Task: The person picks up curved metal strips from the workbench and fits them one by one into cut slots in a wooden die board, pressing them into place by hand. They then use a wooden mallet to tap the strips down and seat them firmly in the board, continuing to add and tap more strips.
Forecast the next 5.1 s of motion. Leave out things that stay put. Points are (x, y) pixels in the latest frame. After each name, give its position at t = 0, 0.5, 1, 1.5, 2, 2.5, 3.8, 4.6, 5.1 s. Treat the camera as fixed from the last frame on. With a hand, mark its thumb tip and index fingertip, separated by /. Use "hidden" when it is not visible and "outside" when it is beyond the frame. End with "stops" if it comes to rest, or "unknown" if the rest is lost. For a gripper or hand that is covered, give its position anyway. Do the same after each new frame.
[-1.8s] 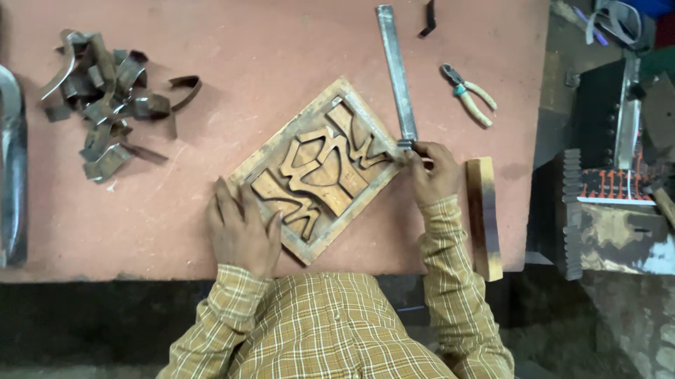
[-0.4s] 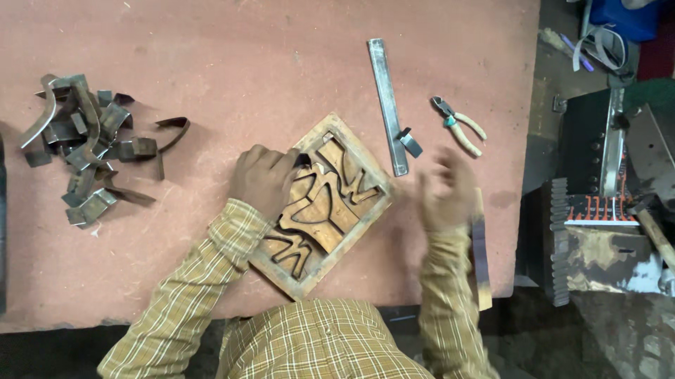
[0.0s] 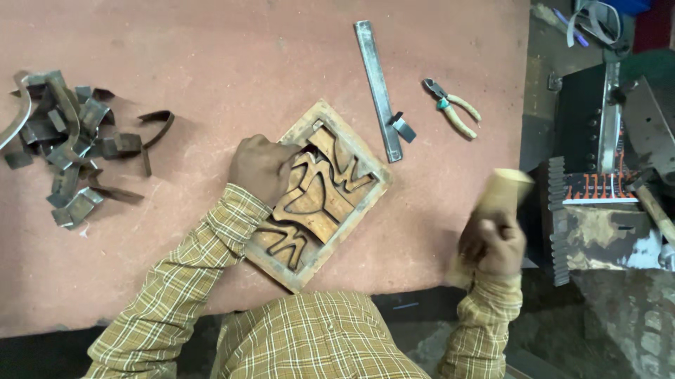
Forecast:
wooden die board: (312, 197) (306, 197) (307, 198) (302, 198) (294, 189) (299, 196) (296, 197) (300, 197) (302, 121)
wooden block mallet: (488, 226) (496, 164) (415, 133) (394, 137) (370, 134) (389, 158) (338, 124) (418, 131) (401, 172)
dark bent metal strip: (304, 151) (302, 156) (303, 158) (298, 158) (288, 161) stops
left hand: (289, 158)/(299, 148) (284, 167)/(295, 155) (293, 165)/(290, 162) (287, 157)/(293, 150) (305, 277)/(296, 233) (301, 245)/(272, 194) (304, 286)/(292, 222) (305, 290)/(302, 217) (219, 138)/(214, 108)
right hand: (482, 219)/(485, 203) (514, 165)/(529, 140) (402, 122)/(408, 116) (389, 133)/(403, 126) (352, 132)/(363, 120) (386, 134)/(405, 116) (311, 117)/(304, 99) (399, 124)/(394, 108) (383, 177)/(392, 137)

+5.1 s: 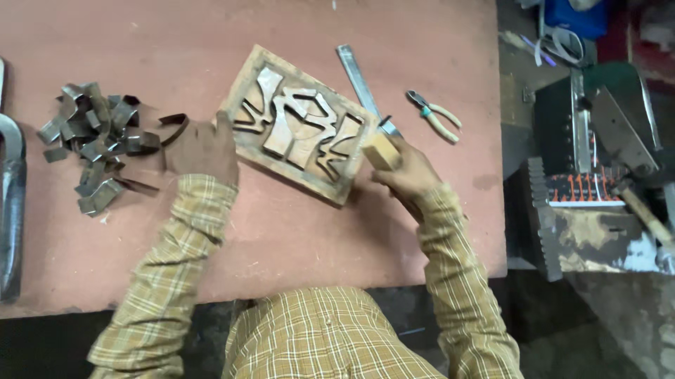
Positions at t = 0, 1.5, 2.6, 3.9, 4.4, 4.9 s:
wooden die board: (298, 125) (272, 157) stops
wooden block mallet: (388, 166) (445, 217) (408, 196) (485, 192) (474, 164) (437, 145)
curved steel strip: (388, 125) (372, 136) (309, 178) stops
left hand: (226, 144)/(222, 118) (378, 116)/(372, 110) (304, 193)/(308, 180) (305, 195)/(304, 193) (303, 192)/(303, 189) (281, 206)/(266, 190)
right hand: (373, 174)/(380, 140) (434, 207)/(443, 199) (389, 187)/(396, 184) (471, 196)/(478, 178) (432, 153)/(442, 134) (437, 141)/(449, 119)

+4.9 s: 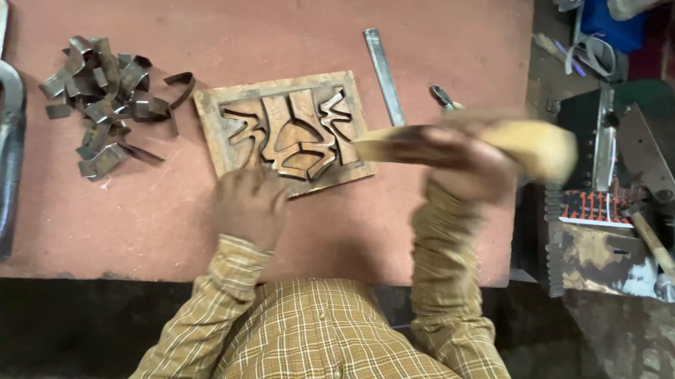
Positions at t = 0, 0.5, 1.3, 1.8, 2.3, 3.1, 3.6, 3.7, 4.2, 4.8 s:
wooden block mallet: (464, 147) (448, 183) (576, 162) (538, 121) (385, 69) (515, 111) (513, 150) (371, 129) (361, 161) (448, 203)
left hand: (288, 191)/(274, 173) (258, 202)/(237, 165) (259, 208)/(241, 169) (259, 209)/(241, 169) (255, 204)/(241, 168) (260, 211)/(243, 172) (260, 212)/(244, 172) (260, 211)/(244, 172) (256, 210)/(242, 172) (253, 214)/(239, 174)
right hand: (465, 143)/(481, 121) (442, 199)/(452, 182) (579, 274)/(607, 250) (543, 152)/(557, 120) (395, 63)/(389, 51) (471, 112)/(479, 83) (450, 145)/(450, 120) (367, 126)/(372, 107) (342, 157)/(349, 138) (404, 144)/(421, 132)

